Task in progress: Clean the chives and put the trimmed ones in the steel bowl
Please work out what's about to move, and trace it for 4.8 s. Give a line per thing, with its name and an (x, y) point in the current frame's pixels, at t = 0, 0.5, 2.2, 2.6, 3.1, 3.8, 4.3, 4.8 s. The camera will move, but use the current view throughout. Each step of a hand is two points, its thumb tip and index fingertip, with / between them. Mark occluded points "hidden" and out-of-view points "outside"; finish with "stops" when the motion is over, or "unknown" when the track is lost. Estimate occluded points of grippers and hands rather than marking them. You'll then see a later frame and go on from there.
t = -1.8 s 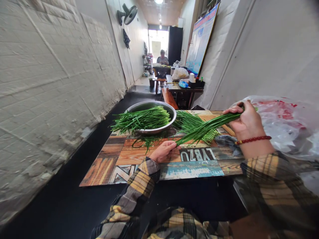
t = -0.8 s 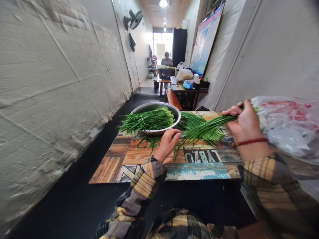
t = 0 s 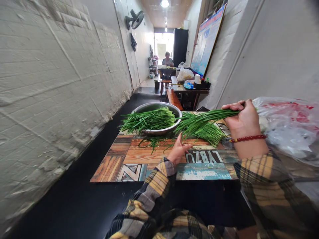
large bunch of long green chives: (210, 116) (208, 117) (206, 122) (209, 121) (208, 125) (207, 130) (206, 138) (197, 123)
left hand: (193, 146)/(185, 132) (191, 147)/(188, 142) (165, 141)/(162, 138) (192, 147)/(186, 137) (184, 145)/(180, 139) (173, 141)/(174, 139) (184, 134)/(182, 124) (196, 130)/(192, 131)
right hand: (243, 101)/(244, 104) (238, 104)/(240, 107) (235, 109)/(236, 112) (236, 109)/(239, 111) unknown

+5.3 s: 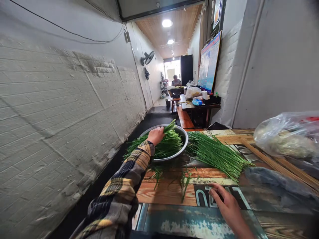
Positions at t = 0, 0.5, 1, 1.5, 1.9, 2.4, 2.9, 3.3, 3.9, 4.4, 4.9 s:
large bunch of long green chives: (159, 136) (155, 143) stops
loose chive leaf scraps: (185, 183) (185, 183) (185, 183) (185, 183) (185, 183) (185, 183) (169, 173) (161, 169) stops
left hand: (166, 136)/(164, 130) (166, 147)/(166, 136) (164, 147)/(165, 136) (174, 170)/(174, 154) (172, 175)/(172, 157) outside/(233, 206) (196, 185)/(193, 170) outside/(243, 209) (224, 238)/(220, 204) outside/(186, 219) (180, 200)/(183, 186)
right hand: (212, 190)/(208, 186) (210, 190)/(207, 186) (210, 191)/(206, 187) (211, 194)/(208, 190) (214, 195)/(210, 191) (231, 189)/(227, 185) (230, 190)/(224, 186) (256, 195)/(247, 191) (249, 194)/(243, 190) (246, 194)/(241, 192) (232, 188)/(225, 187)

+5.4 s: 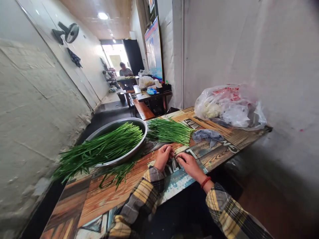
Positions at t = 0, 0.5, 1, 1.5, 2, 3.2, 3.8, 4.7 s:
left hand: (173, 146)/(174, 147) (170, 147)/(171, 150) (169, 148)/(171, 150) (160, 147)/(162, 142) (172, 154)/(173, 156) (171, 153)/(171, 157) (171, 153)/(171, 156) (169, 151)/(170, 154)
right hand: (179, 158)/(176, 159) (186, 148)/(184, 148) (187, 146)/(188, 144) (183, 147)/(182, 148) (182, 149)/(181, 149) (180, 152)/(182, 145) (175, 154)/(174, 153) (188, 148)/(185, 153)

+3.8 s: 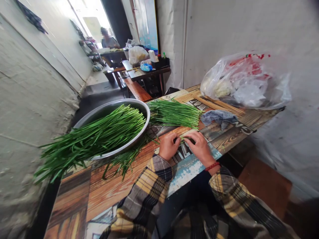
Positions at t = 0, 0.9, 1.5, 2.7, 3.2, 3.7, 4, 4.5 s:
small bundle of chive stalks: (180, 139) (175, 136) (171, 129) (181, 137) (183, 142) (169, 128) (167, 128) (162, 130)
left hand: (179, 138)/(180, 141) (178, 136)/(178, 139) (171, 131)/(173, 136) (180, 139)/(180, 142) (182, 142)/(181, 146) (168, 132)/(170, 136) (168, 131)/(169, 134) (165, 129)/(169, 132)
right hand: (185, 139)/(184, 137) (200, 131)/(196, 137) (193, 133)/(189, 132) (188, 135)/(188, 136) unknown

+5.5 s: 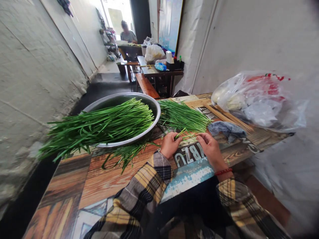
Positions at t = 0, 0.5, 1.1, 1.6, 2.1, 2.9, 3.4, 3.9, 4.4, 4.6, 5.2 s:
small bundle of chive stalks: (179, 135) (180, 135) (179, 133) (185, 138) (180, 132) (182, 137) (178, 132) (179, 133) (182, 134) (175, 130) (175, 128)
left hand: (181, 138)/(180, 142) (181, 139)/(180, 142) (180, 138)/(178, 141) (183, 140)/(183, 140) (178, 136)/(178, 139) (183, 139)/(182, 143) (180, 135)/(177, 141) (181, 135)/(178, 141) (181, 137)/(180, 141) (176, 131)/(176, 136) (177, 130)/(177, 134)

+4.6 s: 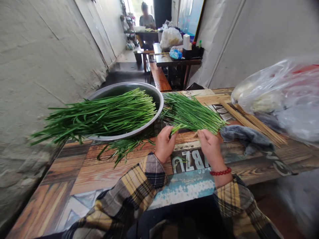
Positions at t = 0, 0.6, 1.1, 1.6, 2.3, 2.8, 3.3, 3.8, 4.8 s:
small bundle of chive stalks: (176, 129) (175, 128) (176, 131) (180, 137) (179, 135) (176, 135) (179, 137) stops
left hand: (176, 132)/(176, 137) (177, 130)/(177, 135) (178, 133)/(176, 137) (180, 137)/(184, 135) (184, 137)/(179, 143) (180, 135)/(175, 142) (183, 137)/(176, 144) (182, 137)/(175, 144) (181, 138)/(181, 141)
right hand: (196, 132)/(194, 137) (194, 133)/(189, 132) (208, 133)/(207, 131) (186, 139)/(185, 138) (187, 136)/(191, 123) (196, 134)/(193, 132) (193, 134)/(191, 134) (189, 136)/(188, 134) (192, 134)/(191, 135)

